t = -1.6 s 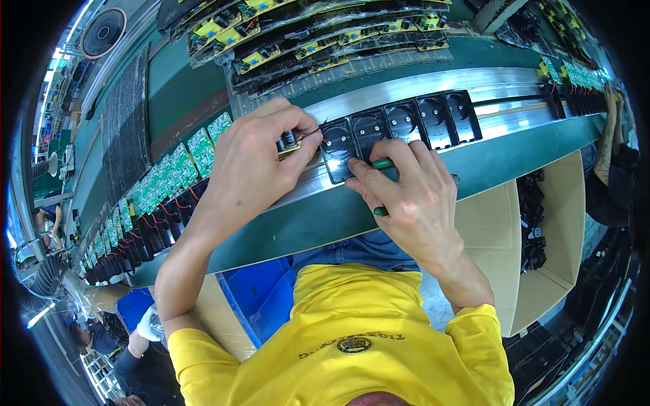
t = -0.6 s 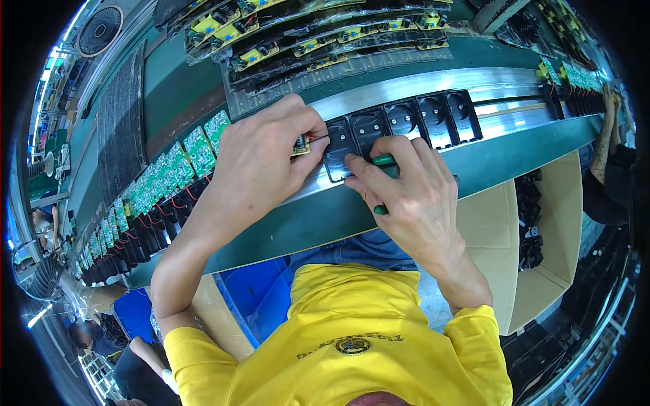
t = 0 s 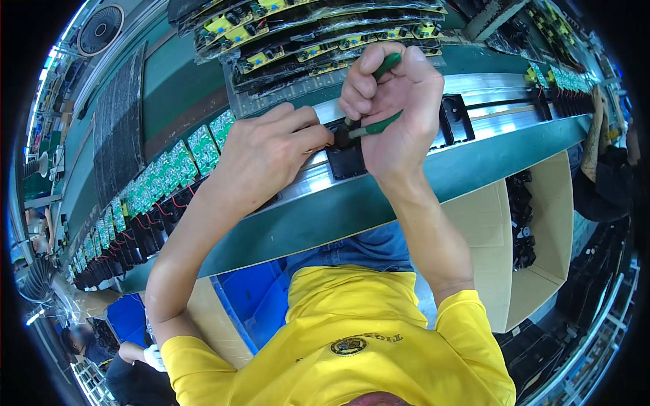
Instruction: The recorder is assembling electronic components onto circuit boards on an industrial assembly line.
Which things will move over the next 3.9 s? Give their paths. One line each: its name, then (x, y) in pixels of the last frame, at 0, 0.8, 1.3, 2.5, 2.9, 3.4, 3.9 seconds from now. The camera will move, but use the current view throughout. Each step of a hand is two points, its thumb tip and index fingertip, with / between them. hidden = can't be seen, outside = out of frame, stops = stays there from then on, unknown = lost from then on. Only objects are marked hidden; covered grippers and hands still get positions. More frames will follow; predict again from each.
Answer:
green-handled pliers: (368, 110) (433, 187) (403, 168) (405, 104) (366, 102) (388, 116) (387, 169)
circuit board with wires: hidden hidden (311, 139) (327, 146) hidden hidden hidden
left hand: (308, 145)/(320, 140) (321, 141)/(321, 133) (323, 136)/(322, 133) (333, 140)/(327, 142) (330, 145)/(329, 143) (339, 141)/(337, 139) (340, 101)/(360, 67)
right hand: (413, 48)/(360, 63) (383, 155)/(381, 115) (372, 170)/(374, 153) (416, 58)/(365, 56) (391, 46)/(349, 60) (398, 72)/(369, 52) (365, 174)/(358, 161)

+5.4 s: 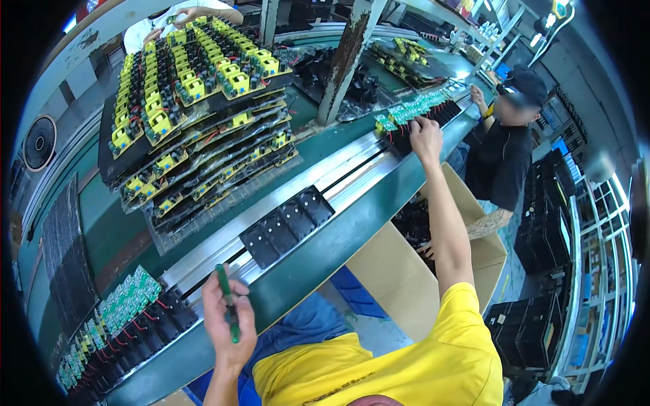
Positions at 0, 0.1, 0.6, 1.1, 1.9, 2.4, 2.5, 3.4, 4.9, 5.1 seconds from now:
green-handled pliers: (229, 302) (216, 294) (213, 277) (211, 287) (230, 277) (230, 329) (222, 341) (196, 352) (365, 216) (363, 212)
bunch of housings with green boards: (398, 130) (397, 132) (379, 146) (313, 188) (331, 174) (239, 200) (147, 277) (105, 343) (98, 356) (98, 356)
left hand: (242, 300)/(224, 265) (234, 296)/(216, 263) (229, 283)/(214, 256) (230, 292)/(212, 267) (247, 282)/(222, 258) (238, 311)/(203, 304) (228, 327)/(198, 323) (198, 342)/(176, 337) (185, 308)/(179, 279) (178, 314)/(173, 284)
right hand: (413, 122)/(416, 121) (419, 122)/(423, 120) (400, 134)/(402, 135) (363, 131)/(366, 116) (331, 180)/(317, 145) (223, 198)/(212, 145) (138, 277)/(121, 231) (99, 350)/(90, 314) (340, 212)/(344, 214) (335, 202)/(342, 204)

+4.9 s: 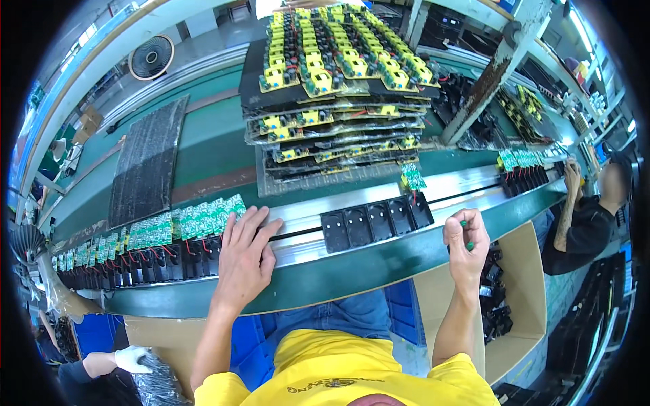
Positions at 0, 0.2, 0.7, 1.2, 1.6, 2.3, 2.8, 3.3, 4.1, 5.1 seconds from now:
green-handled pliers: (464, 235) (465, 231) (460, 249) (437, 211) (399, 199) (410, 234) (366, 253) (366, 253) (367, 252) (349, 200)
circuit board with wires: (318, 83) (318, 83) (316, 79) (347, 111) (353, 204) (314, 239) (297, 214) (299, 215) (299, 216) hidden
left hand: (264, 248)/(275, 221) (254, 250)/(265, 222) (334, 92)/(321, 73) (340, 128)/(355, 90) (347, 199)/(398, 134) (343, 246)/(341, 239) (315, 220)/(313, 216) (312, 220)/(310, 218) (312, 220)/(310, 217) (313, 224)/(319, 223)
right hand: (445, 223)/(448, 226) (447, 212)/(451, 217) (455, 218)/(444, 221) (403, 207)/(414, 163) (344, 227)/(339, 190) (359, 258)/(368, 240) (346, 252)/(344, 243) (345, 251)/(345, 245) (344, 252)/(345, 246) (368, 162)/(343, 169)

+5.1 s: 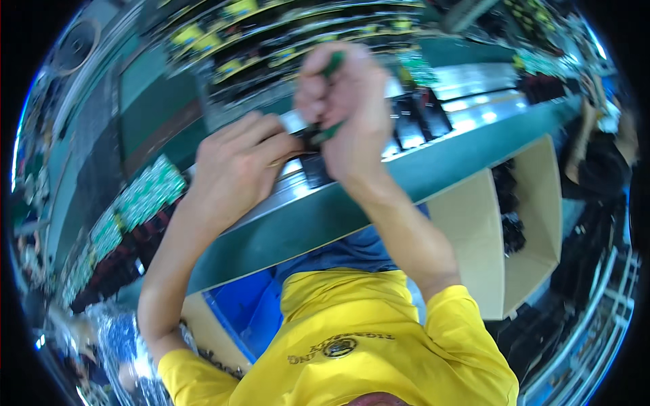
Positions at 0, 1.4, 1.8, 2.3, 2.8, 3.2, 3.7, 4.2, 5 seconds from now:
green-handled pliers: (325, 114) (380, 169) (381, 168) (349, 109) (341, 124) (373, 170) (479, 119) (437, 116) (409, 120)
circuit board with wires: hidden (287, 155) (301, 151) (303, 152) (287, 135) (273, 122) (256, 106) (184, 151) (184, 151)
circuit board with wires: outside outside outside outside outside outside outside outside (277, 134)
black plastic housing: (317, 165) (318, 159) (322, 161) (329, 162) (329, 162) (321, 159) (276, 171) (215, 207) hidden
black housing with green board: (426, 94) (426, 94) (426, 94) (426, 94) (426, 94) (426, 94) (426, 94) (403, 101) hidden
left hand: (284, 154)/(291, 151) (295, 143)/(297, 142) (305, 144)/(305, 144) (304, 153)/(301, 148) (315, 148)/(313, 144) (301, 156)/(300, 142) (276, 164)/(295, 134) (187, 110)/(189, 84) (293, 162)/(307, 24)
right hand: (347, 51)/(307, 68) (349, 173)/(347, 160) (352, 173)/(346, 153) (373, 47)/(319, 56) (352, 65)/(335, 87) (341, 179)/(338, 167) (432, 115)/(440, 98) (407, 118)/(419, 112) (324, 174)/(306, 127)

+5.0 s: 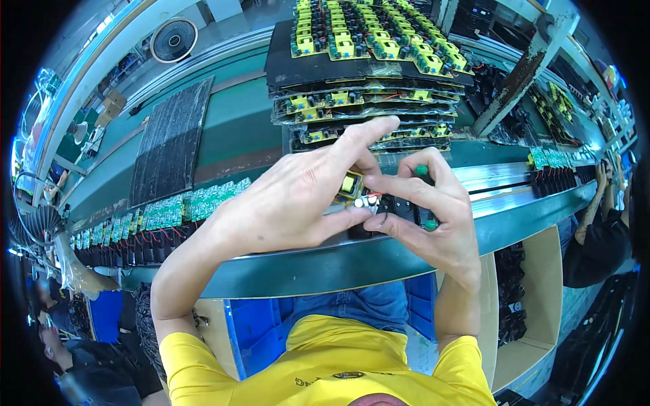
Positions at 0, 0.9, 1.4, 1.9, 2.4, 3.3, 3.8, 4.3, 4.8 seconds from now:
green-handled pliers: (427, 197) (434, 225) (389, 242) (390, 242) (391, 255) (369, 199) (417, 227) (400, 235) (401, 236)
circuit board with wires: (354, 189) (319, 203) (323, 198) (326, 198) (332, 202) (330, 212) (339, 210) (339, 208) (350, 212)
left hand: (356, 209)/(386, 134) (354, 211)/(347, 209) (339, 207)/(336, 202) (338, 205)/(337, 201) (342, 210)/(343, 205) (339, 211)/(344, 206) (342, 212)/(342, 208) (347, 207)/(349, 202) (354, 209)/(355, 207)
right hand: (372, 221)/(371, 189) (379, 233)/(390, 215) (366, 239)/(369, 228) (367, 240)/(369, 229) (363, 240)/(366, 214) (396, 154)/(371, 162) (385, 226)/(389, 199) (376, 236)/(380, 223) (375, 238)/(378, 222)

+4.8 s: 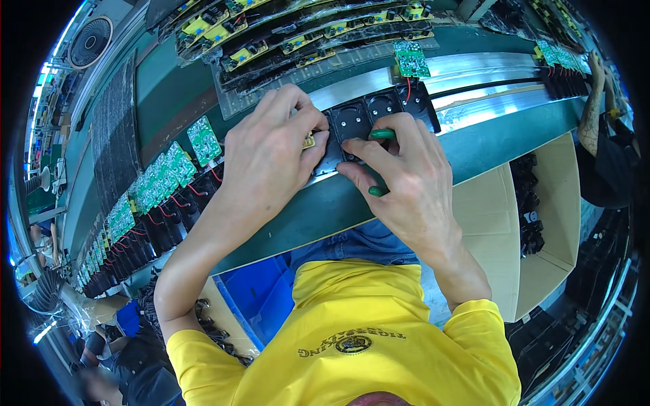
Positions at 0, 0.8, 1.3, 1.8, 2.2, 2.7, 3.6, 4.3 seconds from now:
green-handled pliers: (387, 156) (342, 97) (330, 118) (372, 166) (475, 108) (442, 111) (444, 133) (391, 161)
circuit board with wires: (308, 140) (308, 144) (304, 140) (322, 104) (236, 124) (222, 127) stops
circuit board with wires: hidden hidden hidden hidden hidden outside (313, 150) (268, 126)
black plastic housing: (328, 149) (329, 151) (329, 151) (327, 145) (266, 175) (265, 172) hidden hidden
black plastic housing: (351, 123) (351, 123) (351, 123) (351, 123) (351, 123) (351, 123) hidden (329, 139)
black housing with green board: (414, 84) (414, 84) (414, 84) (414, 84) (414, 84) (393, 92) (389, 84) (389, 84)
left hand: (314, 134)/(313, 131) (311, 140)/(308, 139) (312, 140)/(308, 138) (312, 93)/(315, 68) (251, 156)/(263, 135) outside (322, 179)/(351, 91) (296, 128)/(289, 128)
right hand: (353, 165)/(351, 144) (363, 35)/(310, 49) (322, 63)/(294, 55) (345, 171)/(338, 157) (437, 103)/(448, 91) (411, 113)/(421, 101) (350, 159)/(340, 130) (355, 164)/(353, 150)

